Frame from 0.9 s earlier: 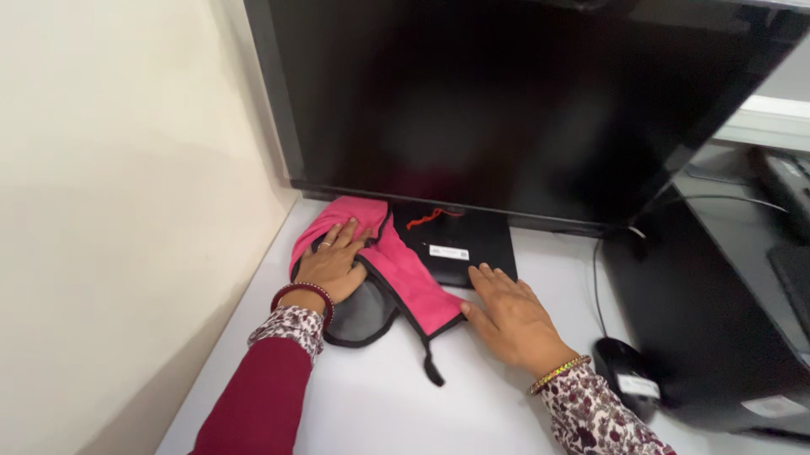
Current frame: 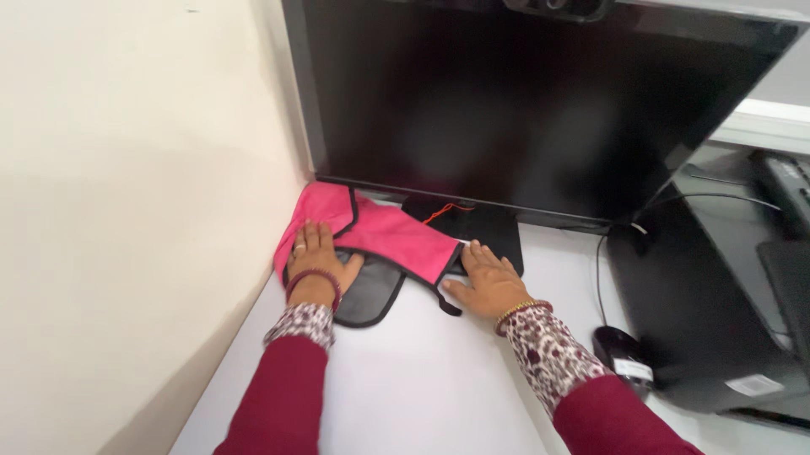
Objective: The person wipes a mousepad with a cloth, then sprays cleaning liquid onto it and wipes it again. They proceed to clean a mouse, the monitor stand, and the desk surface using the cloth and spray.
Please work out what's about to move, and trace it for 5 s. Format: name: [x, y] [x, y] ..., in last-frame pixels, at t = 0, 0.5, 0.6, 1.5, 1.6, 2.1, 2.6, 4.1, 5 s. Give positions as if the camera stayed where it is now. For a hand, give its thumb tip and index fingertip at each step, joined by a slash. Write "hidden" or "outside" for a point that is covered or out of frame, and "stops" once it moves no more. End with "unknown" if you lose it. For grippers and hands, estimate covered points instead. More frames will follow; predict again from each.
pink and grey cleaning cloth: [361, 250] [300, 415] [294, 440] outside outside [455, 366] [477, 324] outside outside
left hand: [361, 257]/[321, 220] [301, 434]/[242, 372] outside/[231, 399] outside/[310, 448] outside/[328, 424] [451, 398]/[432, 340] [482, 354]/[463, 301] outside outside
right hand: [447, 284]/[468, 245] [420, 324]/[432, 276] [367, 377]/[377, 315] outside/[372, 422] outside/[387, 400] [446, 431]/[473, 334] [468, 382]/[499, 301] outside outside

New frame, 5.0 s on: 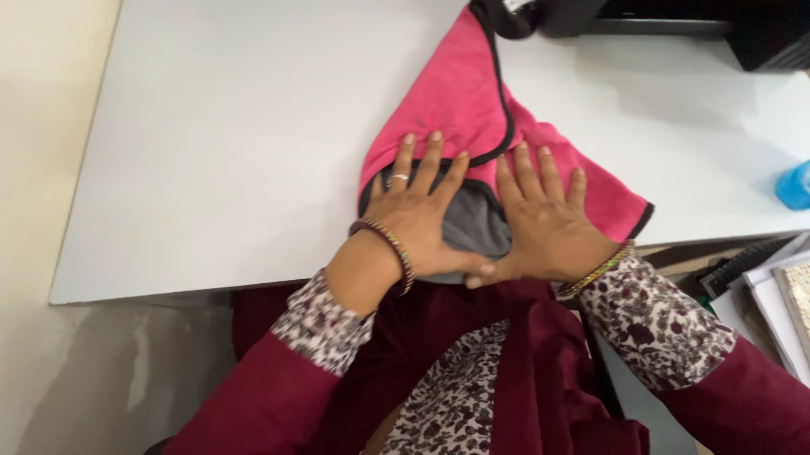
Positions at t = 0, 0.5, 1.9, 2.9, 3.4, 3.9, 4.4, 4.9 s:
pink and grey cleaning cloth: [481, 171] [288, 219] [300, 29] outside outside [323, 20] [325, 74] [342, 119]
left hand: [483, 276]/[462, 151] [304, 267]/[241, 191] [295, 43]/[267, 11] outside outside [306, 19]/outside [308, 80]/[297, 36] [323, 111]/[305, 78]
right hand: [477, 287]/[505, 156] [320, 341]/[316, 193] [301, 73]/[320, 15] outside outside [319, 26]/outside [322, 86]/[330, 32] [359, 92]/[367, 60]

